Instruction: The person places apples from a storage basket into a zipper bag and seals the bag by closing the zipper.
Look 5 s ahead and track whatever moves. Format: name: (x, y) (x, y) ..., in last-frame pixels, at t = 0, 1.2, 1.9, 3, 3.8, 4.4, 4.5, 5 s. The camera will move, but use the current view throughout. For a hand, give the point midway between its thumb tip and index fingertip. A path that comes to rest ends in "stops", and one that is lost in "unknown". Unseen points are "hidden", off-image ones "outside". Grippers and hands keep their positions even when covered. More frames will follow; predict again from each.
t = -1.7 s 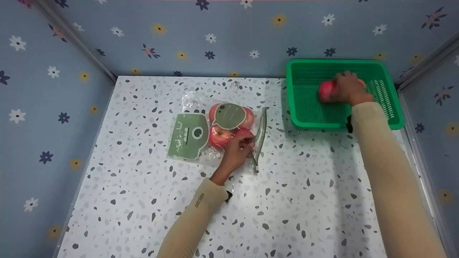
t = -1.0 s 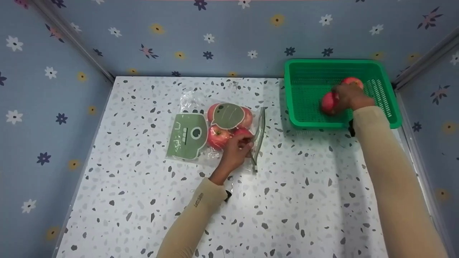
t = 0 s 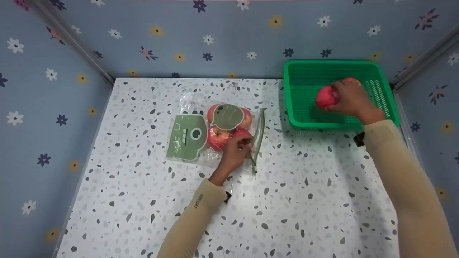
red apple: (328, 98) (314, 105) (289, 126) (265, 142) (262, 144) (260, 144) (260, 144) (255, 142)
right hand: (323, 95) (309, 102) (285, 124) (260, 139) (254, 139) (253, 139) (253, 139) (249, 137)

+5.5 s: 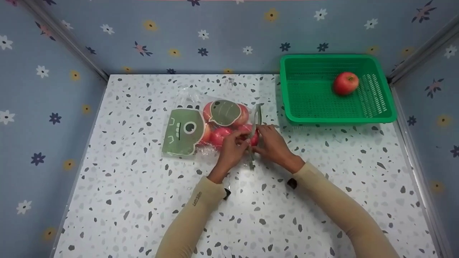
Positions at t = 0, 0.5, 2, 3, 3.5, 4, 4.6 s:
red apple: (249, 137) (243, 135) stops
right hand: (246, 133) (245, 135) (291, 116) (337, 92) (345, 85) (349, 81) (348, 80)

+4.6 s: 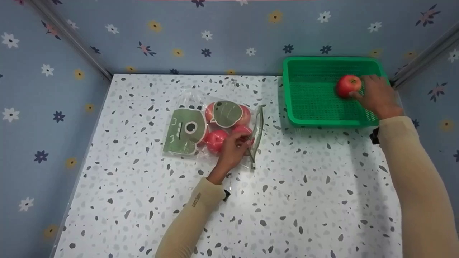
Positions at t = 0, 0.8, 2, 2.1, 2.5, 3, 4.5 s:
red-yellow apple: (349, 86) (348, 86) (345, 88) (344, 89) (342, 90) (339, 95) (335, 94)
right hand: (351, 83) (349, 82) (343, 88) (343, 88) (340, 89) (335, 93) (331, 92)

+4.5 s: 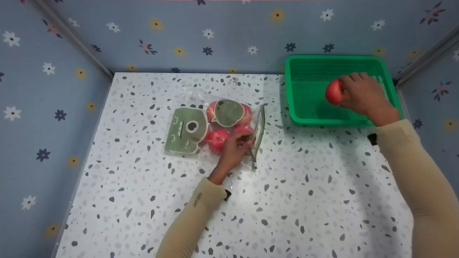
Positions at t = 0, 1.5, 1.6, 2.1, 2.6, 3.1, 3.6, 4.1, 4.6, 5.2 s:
red-yellow apple: (338, 92) (305, 110) (302, 112) (290, 121) (277, 132) (268, 137) (266, 138) (261, 140) stops
right hand: (334, 91) (302, 109) (300, 111) (286, 120) (273, 131) (263, 135) (260, 135) (255, 134) stops

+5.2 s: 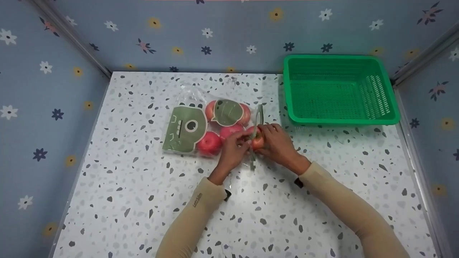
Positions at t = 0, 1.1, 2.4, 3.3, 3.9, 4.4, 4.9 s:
red-yellow apple: (257, 141) (250, 139) (244, 135) stops
left hand: (246, 134) (247, 135) (246, 134) (246, 135) (245, 136) (245, 137) (245, 145)
right hand: (251, 135) (249, 133) (249, 134) (258, 111) (256, 106) stops

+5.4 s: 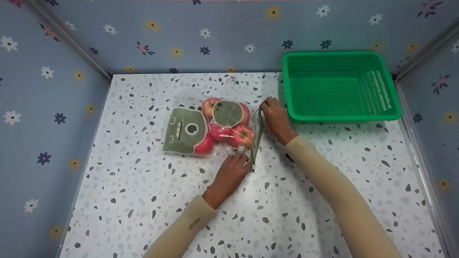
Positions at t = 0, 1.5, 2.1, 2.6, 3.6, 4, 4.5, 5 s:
clear zipper bag with green print: (213, 129) (213, 130) (212, 129) (212, 130) (225, 121) (232, 119) (236, 114) (241, 110)
left hand: (243, 161) (243, 160) (236, 161) (228, 155) (202, 128) (197, 118) (192, 108) (190, 100)
right hand: (258, 103) (258, 103) (260, 101) (260, 102) (272, 98) (279, 97) (287, 91) (296, 85)

